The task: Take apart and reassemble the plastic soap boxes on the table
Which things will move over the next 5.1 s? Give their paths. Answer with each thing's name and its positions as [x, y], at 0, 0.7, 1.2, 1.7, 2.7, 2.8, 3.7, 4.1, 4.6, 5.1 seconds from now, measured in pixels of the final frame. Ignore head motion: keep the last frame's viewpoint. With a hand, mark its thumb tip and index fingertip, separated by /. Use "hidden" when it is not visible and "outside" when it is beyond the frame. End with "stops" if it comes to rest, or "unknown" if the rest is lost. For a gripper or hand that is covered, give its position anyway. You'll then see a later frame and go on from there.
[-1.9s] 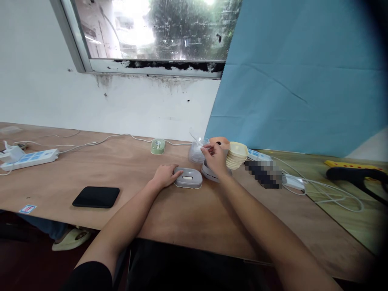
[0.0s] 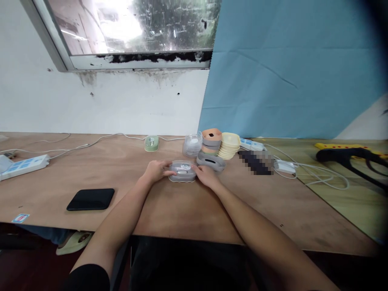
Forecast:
gray soap box with cream base: [182, 173] [182, 171] [182, 171] [179, 167] [172, 157] [171, 156] [164, 146] stops
clear soap box lid: [182, 168] [182, 168] [182, 168] [179, 164] [172, 155] [171, 154] [164, 143] stops
cream soap box base: [230, 139] [230, 139] [230, 139] [230, 139] [230, 139] [230, 139] [230, 139] [230, 139] [231, 139] [241, 134]
left hand: [175, 174]/[172, 164] [174, 176]/[173, 165] [173, 177]/[174, 164] [168, 167]/[167, 159] [177, 165]/[171, 155] [175, 163]/[171, 153] [173, 163]/[170, 157] [175, 173]/[172, 167] [175, 172]/[172, 166] [177, 172]/[173, 163]
right hand: [192, 164]/[196, 176] [191, 166]/[196, 178] [190, 166]/[196, 178] [186, 170]/[190, 179] [180, 182]/[184, 183] [181, 182]/[184, 183] [189, 170]/[189, 172] [241, 151]/[242, 148] [232, 151]/[232, 144] [229, 151]/[232, 150]

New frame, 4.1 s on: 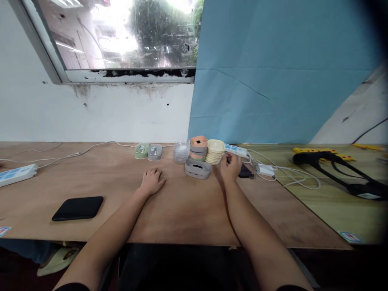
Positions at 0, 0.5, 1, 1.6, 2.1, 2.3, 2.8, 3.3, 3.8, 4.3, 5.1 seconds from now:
cream soap box base: [216, 145] [216, 145] [221, 141] [170, 176] [164, 178] stops
gray slotted soap box tray: [198, 167] [198, 167] [198, 167] [198, 167] [198, 167] [195, 166] [191, 166] [167, 167] [168, 171] [169, 176] [170, 178]
left hand: [165, 178]/[162, 173] [166, 178]/[162, 173] [167, 177]/[163, 169] [163, 170]/[164, 167] [167, 174]/[164, 166] [168, 173]/[165, 166] [173, 179]/[169, 163] [160, 168]/[156, 157] [158, 166]/[158, 159] [160, 169]/[163, 172] [161, 175]/[160, 173]
right hand: [225, 156]/[226, 153] [217, 156]/[217, 150] [214, 157]/[216, 155] [181, 171]/[184, 180] [187, 166]/[190, 168] [191, 168]/[195, 165] [187, 172]/[188, 173] [183, 172]/[181, 160] [176, 181]/[180, 159] [177, 184]/[179, 167] [176, 186]/[177, 167]

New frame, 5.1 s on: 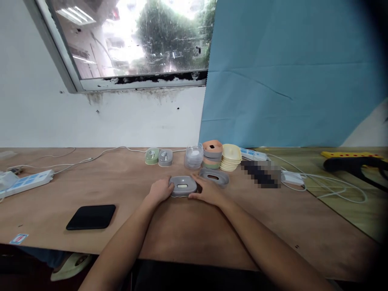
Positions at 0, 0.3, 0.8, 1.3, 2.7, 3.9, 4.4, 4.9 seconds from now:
gray slotted soap box tray: [182, 186] [183, 186] [183, 186] [183, 186] [183, 186] [177, 191] [167, 185] [163, 175]
clear soap box lid: [194, 154] [194, 154] [193, 153] [192, 143] [184, 180] [177, 186] [167, 181] [163, 172]
left hand: [173, 182]/[172, 180] [173, 183]/[172, 180] [177, 183]/[173, 181] [178, 182]/[174, 182] [174, 175]/[174, 173] [184, 182]/[179, 175] [174, 180]/[167, 175] [167, 186]/[164, 170]
right hand: [190, 195]/[189, 174] [192, 170]/[188, 162] [198, 156]/[195, 157] [199, 153]/[196, 153] [198, 174]/[195, 173] [188, 188]/[196, 195] [188, 188]/[189, 191] [188, 188]/[189, 190]

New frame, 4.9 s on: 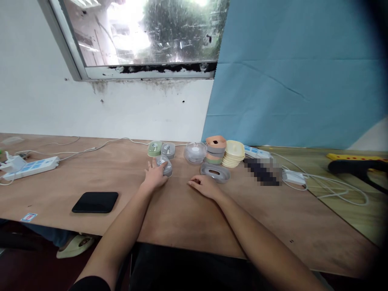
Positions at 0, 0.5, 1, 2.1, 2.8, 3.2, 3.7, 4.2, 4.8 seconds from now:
gray slotted soap box tray: [165, 168] [168, 164] [162, 154] [155, 145] stops
clear soap box lid: [165, 165] [168, 161] [162, 151] [155, 142] stops
cream soap box base: [235, 149] [235, 149] [235, 149] [235, 149] [235, 149] [235, 148] [239, 148] [243, 145] [197, 156]
left hand: [168, 178]/[166, 163] [172, 175]/[170, 162] [167, 165]/[166, 153] [164, 157]/[159, 146] [179, 181]/[179, 176] [178, 181]/[177, 175] [178, 181]/[177, 175] [178, 182]/[177, 176] [177, 174]/[172, 160]
right hand: [190, 182]/[190, 184] [190, 182]/[190, 183] [190, 182]/[189, 184] [190, 183]/[190, 183] [249, 160]/[247, 156] [236, 161]/[241, 152] [241, 160]/[243, 158] [245, 159]/[246, 158] [209, 172]/[208, 166]

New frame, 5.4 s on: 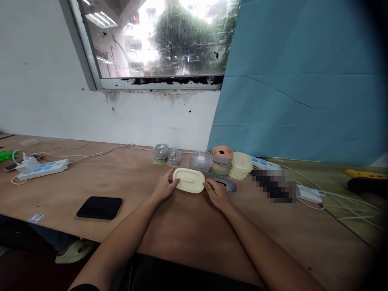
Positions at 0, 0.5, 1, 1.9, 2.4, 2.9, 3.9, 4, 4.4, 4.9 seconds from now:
cream soap box base: [189, 180] [189, 183] [190, 193] stops
gray slotted soap box tray: [223, 184] [223, 184] [223, 184] [222, 182] [219, 183] [201, 181] [190, 187] [190, 187] [188, 192] [190, 193]
left hand: [179, 179]/[175, 168] [176, 182]/[181, 177] [179, 185]/[180, 179] [182, 187]/[182, 185] [181, 186]/[179, 179] [186, 188]/[189, 177] [180, 179]/[182, 178] [180, 180]/[182, 180] [180, 186]/[177, 189] [180, 186]/[178, 188]
right hand: [205, 182]/[204, 188] [203, 183]/[203, 190] [200, 186]/[207, 195] [208, 183]/[208, 182] [208, 184]/[207, 186] [194, 194]/[189, 189] [204, 183]/[201, 178] [203, 184]/[201, 179] [199, 188]/[195, 184] [206, 169]/[206, 162]

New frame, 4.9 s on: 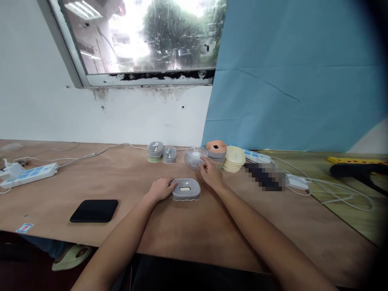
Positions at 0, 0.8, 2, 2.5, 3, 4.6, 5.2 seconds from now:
gray slotted soap box tray: [186, 189] [186, 189] [186, 189] [186, 189] [188, 190] [187, 172] [175, 159]
clear soap box lid: [196, 156] [195, 156] [190, 175] [189, 184] [188, 185] [187, 167] [174, 155]
right hand: [201, 164]/[201, 158] [200, 159]/[200, 157] [205, 171]/[201, 168] unknown

